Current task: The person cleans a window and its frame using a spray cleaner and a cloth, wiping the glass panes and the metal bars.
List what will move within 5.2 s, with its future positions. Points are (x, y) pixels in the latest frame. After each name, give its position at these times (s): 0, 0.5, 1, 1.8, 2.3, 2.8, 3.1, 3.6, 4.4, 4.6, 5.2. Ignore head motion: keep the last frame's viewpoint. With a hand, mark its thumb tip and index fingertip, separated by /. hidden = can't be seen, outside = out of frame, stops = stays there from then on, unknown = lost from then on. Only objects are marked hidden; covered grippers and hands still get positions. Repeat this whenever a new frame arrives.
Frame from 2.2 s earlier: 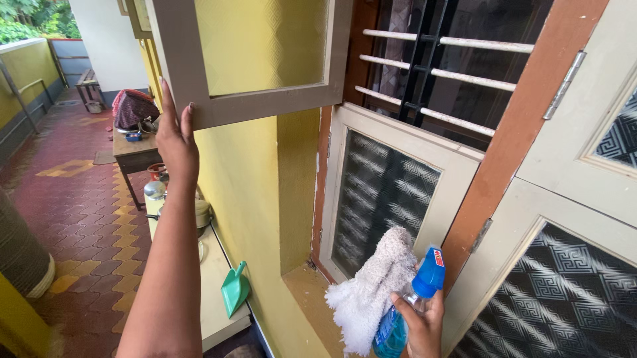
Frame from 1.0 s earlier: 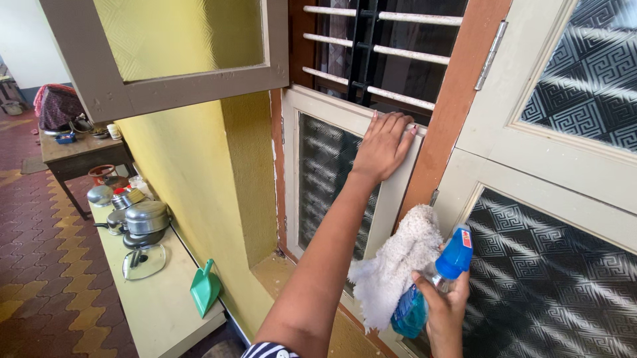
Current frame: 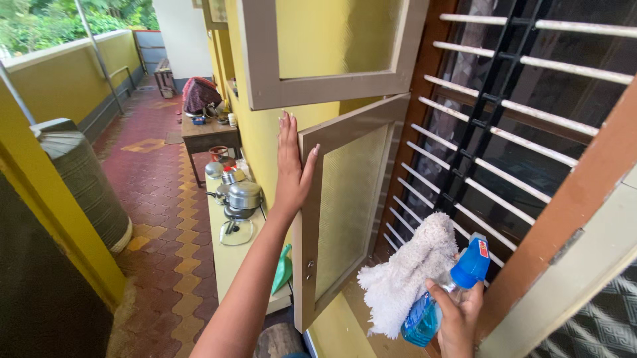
blue spray bottle: (436, 303) (392, 274) (378, 274) (393, 277) (404, 291) (417, 177) (402, 83) (392, 40) (381, 229) (363, 235) (373, 274)
white cloth: (408, 273) (377, 257) (369, 259) (376, 261) (378, 280) (329, 172) (311, 110) (311, 176) (350, 279) (341, 286) (332, 302)
short glass window shutter: (350, 209) (329, 199) (324, 196) (329, 192) stops
left hand: (317, 149)/(292, 117) (288, 131)/(243, 110) (271, 129)/(251, 109) (256, 135)/(231, 117) (387, 263)/(387, 257) (334, 134)/(316, 121) (328, 70)/(320, 60) (323, 177)/(315, 164) (350, 288)/(348, 271) (346, 296)/(344, 278) (340, 313)/(334, 294)
right hand: (430, 284)/(458, 256) (395, 265)/(420, 241) (384, 267)/(411, 246) (393, 268)/(418, 247) (395, 286)/(416, 262) (418, 164)/(429, 143) (406, 38)/(411, 37) (393, 15)/(401, 17) (369, 223)/(379, 223) (348, 240)/(359, 236) (360, 276)/(373, 273)

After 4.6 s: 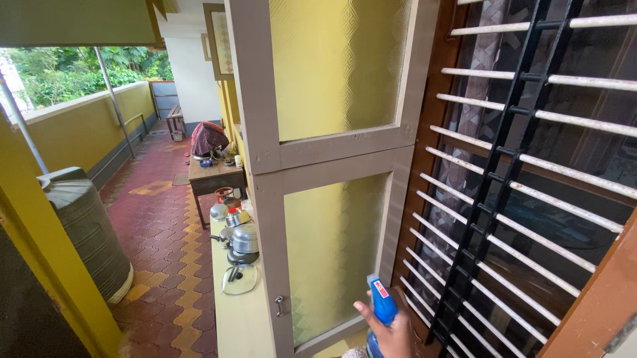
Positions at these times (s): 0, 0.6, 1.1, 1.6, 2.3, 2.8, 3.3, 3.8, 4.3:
blue spray bottle: (381, 310) (392, 347) outside outside outside outside stops
white cloth: (353, 354) outside outside outside (359, 327) (361, 278) (371, 283) (308, 277) (361, 288)
left hand: outside/(356, 343) outside outside (353, 334)/(345, 333) (345, 294)/(347, 302) (345, 235)/(342, 234) (351, 240)/(324, 202) (369, 282)/(387, 249) (338, 283)/(324, 272)
right hand: (360, 304)/(372, 297) (375, 342)/(389, 337) outside/(423, 357) outside outside/(446, 348) (391, 254)/(398, 234) (410, 232)/(410, 212) (400, 260)/(370, 264) (370, 269)/(362, 257)

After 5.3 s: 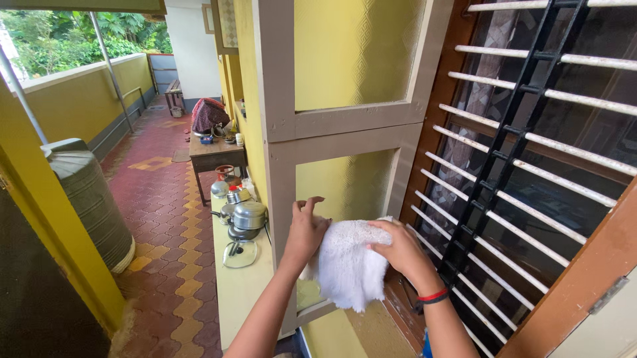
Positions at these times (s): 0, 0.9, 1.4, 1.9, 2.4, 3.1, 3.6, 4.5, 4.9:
white cloth: (351, 262) (398, 215) (373, 104) (330, 79) (395, 16) (312, 139) (396, 126) (369, 128) (389, 125)
tall glass window shutter: (356, 60) (356, 60) (350, 9) outside outside (352, 4) (347, 23) (349, 8) (354, 9)
left hand: (329, 219)/(319, 198) (338, 115)/(338, 101) (281, 41)/(256, 42) (274, 9)/(254, 31) (269, 3)/(245, 23) (274, 3)/(256, 28) (271, 1)/(254, 27) stops
right hand: (368, 244)/(372, 225) (428, 180)/(418, 172) (369, 76)/(395, 56) (299, 84)/(300, 54) outside (307, 117)/(302, 111) (394, 102)/(393, 99) (358, 102)/(357, 95) (385, 98)/(388, 90)

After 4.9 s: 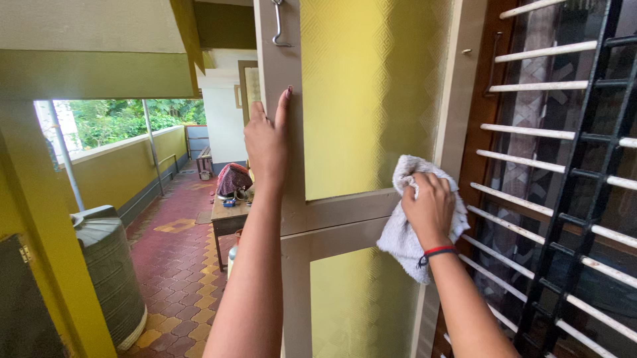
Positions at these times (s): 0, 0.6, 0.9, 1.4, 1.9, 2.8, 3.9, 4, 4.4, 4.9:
white cloth: (418, 217) (355, 61) (427, 50) (399, 179) (357, 1) outside (348, 177) (341, 158) (354, 58) (356, 150)
tall glass window shutter: (373, 101) (367, 87) (365, 72) (370, 67) (374, 72) (378, 55) (382, 66) (383, 62) (381, 60) (376, 59)
left hand: (287, 94)/(270, 118) (279, 105)/(266, 125) (277, 100)/(266, 121) (282, 96)/(268, 122) (287, 106)/(273, 129) (288, 107)/(275, 133) (291, 108)/(280, 130) (292, 110)/(280, 130) (286, 109)/(277, 133) (271, 103)/(271, 125)
right hand: (411, 186)/(414, 178) (319, 57)/(329, 21) (412, 25)/(430, 3) (368, 187)/(368, 167) outside outside (327, 176)/(325, 152) (326, 151)/(325, 127) (331, 50)/(329, 18) (339, 154)/(330, 129)

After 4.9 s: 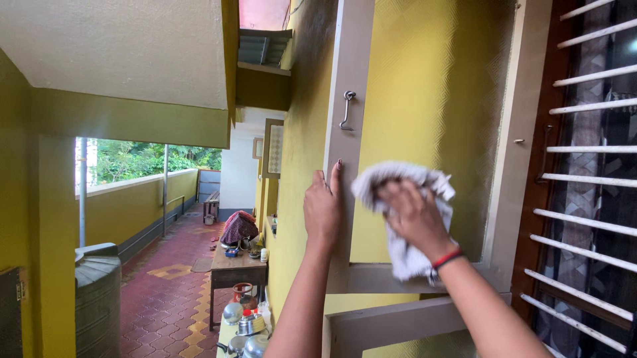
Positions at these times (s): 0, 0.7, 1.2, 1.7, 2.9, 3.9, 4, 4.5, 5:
white cloth: (406, 214) (383, 63) (466, 39) (490, 113) (381, 296) (463, 307) (441, 324) (402, 320) outside
tall glass window shutter: (430, 134) (432, 129) (419, 117) (419, 122) (424, 151) (429, 227) stops
short glass window shutter: (413, 333) (413, 333) (413, 333) (413, 333) (413, 333) (413, 333) (413, 333) outside outside
left hand: (338, 165)/(329, 184) (338, 165)/(331, 186) (345, 164)/(334, 185) (337, 154)/(328, 176) (335, 160)/(324, 178) (335, 271)/(305, 258) (338, 267)/(305, 256) (329, 271)/(311, 267) (325, 270)/(316, 271)
right hand: (388, 215)/(381, 191) (359, 43)/(372, 15) (450, 14)/outside (480, 90)/(495, 67) (366, 274)/(364, 255) (450, 279)/(448, 267) (428, 292)/(428, 281) (391, 317)/(395, 295) outside

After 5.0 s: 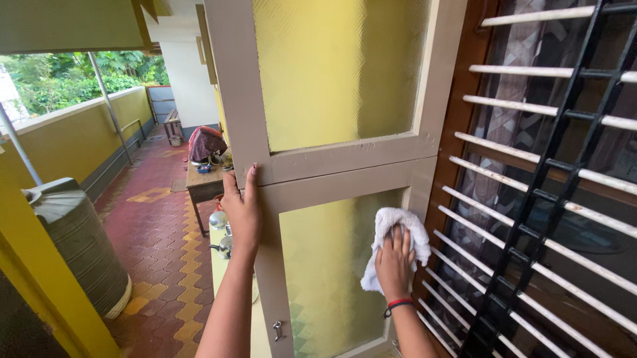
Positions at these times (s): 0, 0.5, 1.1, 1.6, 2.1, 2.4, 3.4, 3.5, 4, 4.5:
white cloth: (395, 244) (314, 291) (325, 341) (317, 238) (328, 241) (295, 251) (327, 231) (321, 234) outside outside
short glass window shutter: (338, 273) (334, 266) (326, 258) (337, 257) (332, 260) (338, 261) (342, 251) (339, 249) (338, 246) (339, 253)
left hand: (252, 170)/(247, 172) (244, 170)/(239, 173) (241, 169)/(239, 171) (237, 171)/(228, 169) (239, 172)/(235, 171) (236, 172)/(230, 169) (255, 234)/(252, 228) (253, 237)/(250, 230) (250, 239)/(244, 228) (249, 238)/(245, 229)
right hand: (381, 250)/(386, 238) (294, 294)/(298, 286) (311, 351)/(304, 340) (304, 237)/(297, 224) (326, 232)/(331, 217) (278, 253)/(277, 235) (299, 252)/(302, 229) (299, 250)/(294, 228) outside outside

